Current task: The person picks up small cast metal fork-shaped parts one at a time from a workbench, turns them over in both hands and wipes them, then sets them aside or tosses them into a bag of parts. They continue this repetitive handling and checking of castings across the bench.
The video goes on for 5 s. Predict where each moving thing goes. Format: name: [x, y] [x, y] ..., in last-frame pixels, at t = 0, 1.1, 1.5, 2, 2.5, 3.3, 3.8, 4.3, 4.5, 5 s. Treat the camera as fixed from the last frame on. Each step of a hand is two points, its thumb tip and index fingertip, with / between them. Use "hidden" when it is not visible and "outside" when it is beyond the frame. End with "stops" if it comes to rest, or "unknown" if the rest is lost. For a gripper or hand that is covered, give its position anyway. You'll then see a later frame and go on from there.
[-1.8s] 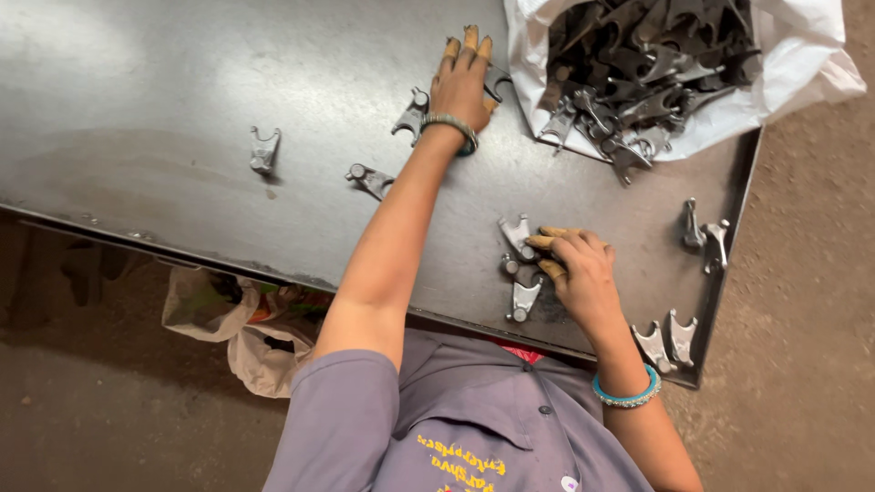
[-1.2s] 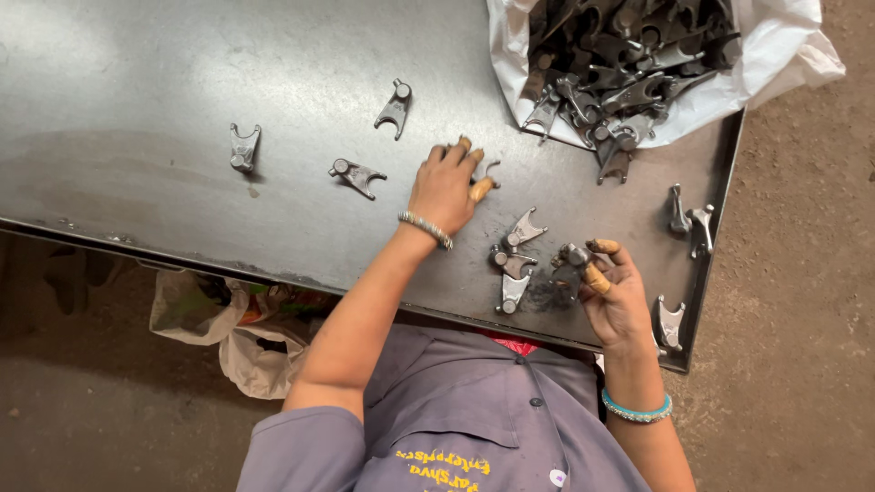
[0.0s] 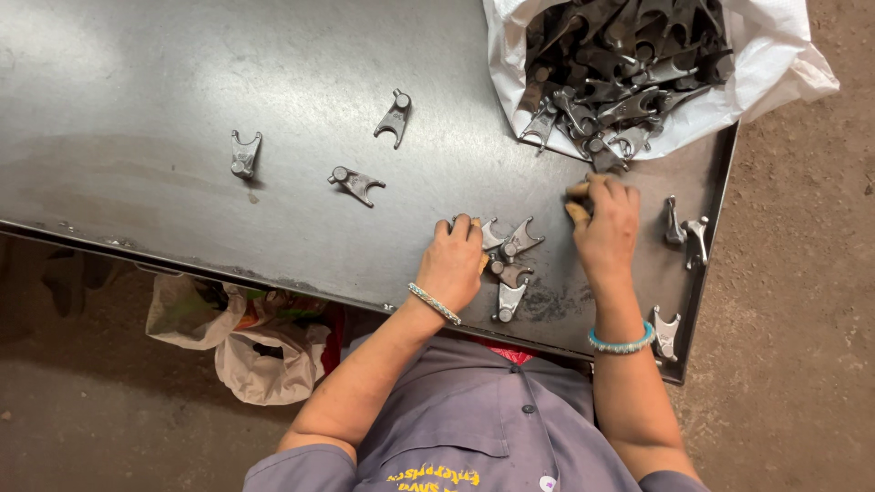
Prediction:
cast metal fork: [245, 154] hidden hidden [436, 208] [417, 216] stops
cast metal fork: [355, 183] [360, 177] [402, 169] [461, 235] [424, 248] stops
cast metal fork: [394, 119] [394, 119] [413, 126] [476, 204] [455, 212] stops
cast metal fork: [484, 236] [454, 252] stops
cast metal fork: [520, 241] [520, 241] [509, 249] [557, 277] [549, 285] [537, 282] [522, 290] [499, 301] stops
left hand: [478, 258]/[477, 223] [352, 183]/[350, 92] [393, 177]/[404, 108] [460, 284]/[470, 199] [482, 288]/[473, 241] [500, 286]/[505, 276] [487, 278]/[492, 275] [480, 293]/[479, 288] [465, 270]/[477, 272] [470, 272]/[476, 267]
right hand: [569, 206]/[578, 182] [617, 98]/[631, 71] [531, 268]/[518, 245] [560, 295]/[572, 258] [568, 295]/[582, 264] [552, 293]/[541, 273] [542, 308]/[532, 290] [516, 321]/[507, 304] [512, 314]/[509, 296] [509, 319]/[510, 297]

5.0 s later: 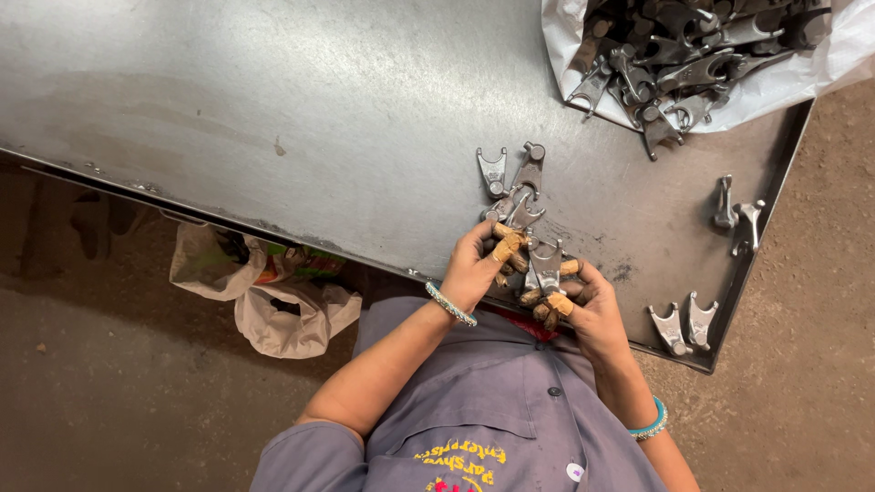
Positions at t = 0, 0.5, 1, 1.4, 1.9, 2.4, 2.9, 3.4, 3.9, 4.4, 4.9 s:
cast metal fork: [492, 171] [492, 171] [492, 171] [492, 171] [492, 171] [492, 171] [492, 171] [492, 171] [492, 171] [492, 171] [561, 145]
cast metal fork: [505, 208] [505, 208] [505, 208] [505, 208] [505, 208] [505, 208] [575, 205] [581, 242] [626, 232] [598, 243] hidden
cast metal fork: [548, 248] [548, 248] [548, 241] [573, 258] [560, 257] hidden hidden hidden hidden hidden hidden
cast metal fork: hidden hidden [295, 136] [295, 136] [295, 136] [300, 134] [392, 166] [452, 200] [451, 203] [452, 204] [453, 219]
cast metal fork: hidden hidden [484, 157] [484, 157] [484, 157] [484, 157] [484, 157] [484, 157] [484, 157] [484, 157] [501, 160]
cast metal fork: hidden hidden [487, 194] [487, 194] [487, 194] [487, 194] [487, 194] [487, 194] [487, 194] [487, 194] [503, 205]
left hand: [512, 242]/[518, 237] [493, 224]/[493, 221] [514, 230]/[507, 213] [551, 283]/[541, 234] [532, 258]/[527, 220] [342, 153]/[261, 87] [425, 189]/[405, 135] [467, 223]/[468, 167] [470, 225]/[468, 168] [470, 228]/[470, 167] [512, 185]/[509, 149]
right hand: [548, 293]/[551, 271] [660, 202]/[667, 176] [536, 254]/[557, 231] [596, 253]/[595, 228] [562, 263]/[560, 263] [544, 219]/[569, 183] [549, 238]/[567, 223] [540, 259]/[579, 230] [615, 252]/[607, 232] [586, 262]/[585, 246] [539, 179]/[548, 130]

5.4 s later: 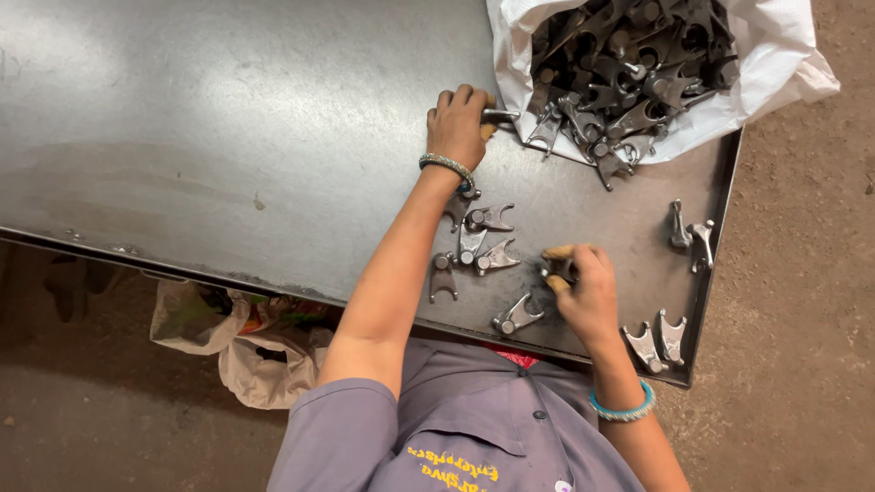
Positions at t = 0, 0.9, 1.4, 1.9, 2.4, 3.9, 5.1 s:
white sack of metal castings: [643, 71] [643, 71] [643, 71] [643, 71] outside outside [635, 63]
cast metal fork: [442, 275] [442, 275] [442, 275] [442, 275] [442, 275] hidden [453, 231]
cast metal fork: [496, 115] [481, 185] stops
cast metal fork: hidden hidden hidden hidden hidden [620, 194] [603, 208]
left hand: [492, 132]/[490, 104] [525, 288]/[526, 265] [512, 269]/[516, 266] [544, 213]/[537, 176] outside outside [478, 261]/[455, 162]
right hand: [551, 279]/[551, 256] [575, 291]/[587, 264] [574, 285]/[555, 272] [665, 89]/[665, 71] [674, 74]/[691, 90] outside [590, 217]/[608, 199]

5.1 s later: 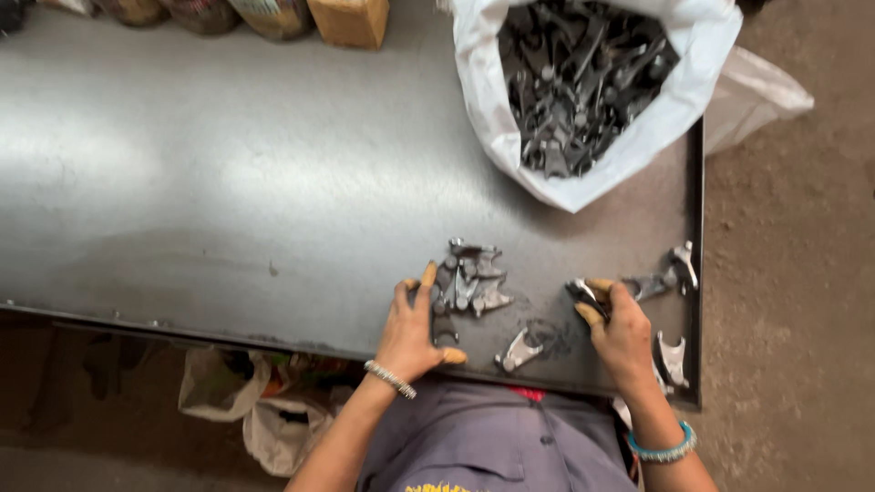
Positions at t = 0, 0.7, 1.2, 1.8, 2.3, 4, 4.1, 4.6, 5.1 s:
cast metal fork: [489, 297] [489, 297] [489, 297] [543, 319] [539, 327] hidden hidden hidden hidden
cast metal fork: [442, 323] [468, 312] [493, 301] [474, 313] stops
cast metal fork: [588, 295] [587, 334] hidden hidden hidden hidden hidden hidden hidden
cast metal fork: hidden hidden [207, 268] [207, 268] [207, 268] [207, 268] [207, 268] [207, 268] [206, 244]
cast metal fork: hidden hidden [494, 184] [494, 184] [494, 184] [494, 184] [494, 184] [494, 184] [488, 212]
left hand: [464, 361]/[428, 263] [506, 310]/[474, 245] [497, 333]/[480, 287] [511, 337]/[494, 302] [510, 340]/[510, 324] outside outside [348, 397]/[300, 331] [262, 255]/[200, 218]
right hand: [578, 302]/[595, 282] [610, 342]/[616, 318] [589, 294]/[606, 264] [558, 331]/[567, 299] [557, 336]/[549, 310] [588, 321]/[582, 311] [585, 322]/[579, 312] [484, 285]/[489, 265] [435, 192]/[463, 155]

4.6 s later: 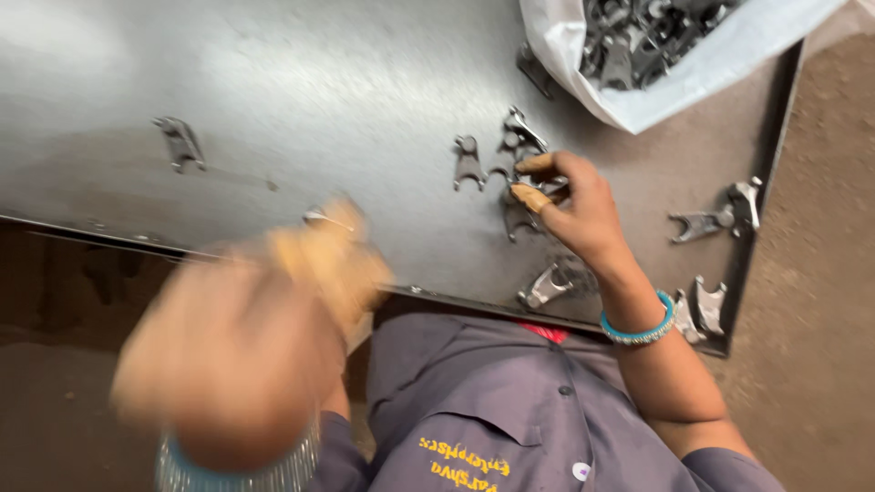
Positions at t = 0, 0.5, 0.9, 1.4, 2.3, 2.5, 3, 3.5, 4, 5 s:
cast metal fork: [545, 286] [545, 286] [545, 286] [541, 277] [557, 265] [554, 261] [555, 266] hidden hidden hidden
cast metal fork: [525, 131] [520, 143] [515, 153] [543, 189] stops
cast metal fork: [531, 183] [531, 183] [531, 183] [531, 183] [531, 183] [531, 183] [531, 183] [552, 236] [572, 258] hidden
cast metal fork: [179, 142] [187, 125] [308, 161] [454, 205] [478, 174] stops
cast metal fork: [329, 219] [329, 219] [327, 217] [459, 223] [504, 205] stops
cast metal fork: [535, 70] [527, 102] [520, 130] [552, 169] stops
left hand: [369, 311]/[310, 228] [255, 144]/[178, 95] [349, 251]/[289, 155] [458, 233]/[433, 139] [539, 279]/[542, 252] [529, 268]/[535, 254] [517, 264]/[512, 248] [510, 271]/[505, 238] [523, 276]/[514, 242] [526, 272]/[511, 238]
right hand: [518, 192]/[525, 169] [461, 78]/[500, 29] [489, 179]/[502, 140] [544, 312]/[522, 294] [591, 273]/[591, 242] [583, 274]/[573, 248] [581, 253]/[585, 240] [544, 263]/[563, 243] [566, 275]/[607, 262] [604, 197]/[618, 167]

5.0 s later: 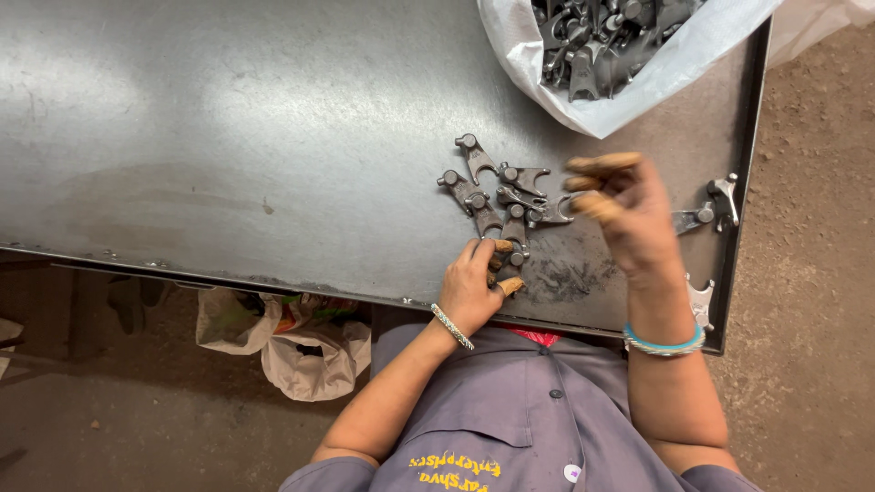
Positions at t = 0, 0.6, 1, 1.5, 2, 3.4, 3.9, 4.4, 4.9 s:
cast metal fork: [552, 212] [582, 258] [572, 271] [565, 272] [548, 268] hidden hidden hidden hidden
cast metal fork: [513, 261] [513, 261] hidden hidden hidden [565, 275] [621, 108] hidden hidden
cast metal fork: [514, 225] [514, 225] [514, 225] [514, 225] [514, 225] [514, 225] [514, 225] [534, 239] [574, 260]
left hand: [517, 283]/[500, 249] [519, 276]/[509, 248] [529, 279]/[528, 249] [529, 280]/[533, 260] [514, 266]/[519, 258] [496, 251]/[483, 221] [495, 239]/[488, 207] [553, 143]/[542, 85] [540, 146]/[540, 108]
right hand: [581, 204]/[593, 174] [572, 275]/[586, 242] [602, 280]/[612, 244] [594, 276]/[595, 242] [567, 276]/[555, 269] [592, 263]/[574, 243] [605, 182]/[606, 149] [530, 254]/[540, 227] [596, 269]/[599, 236]

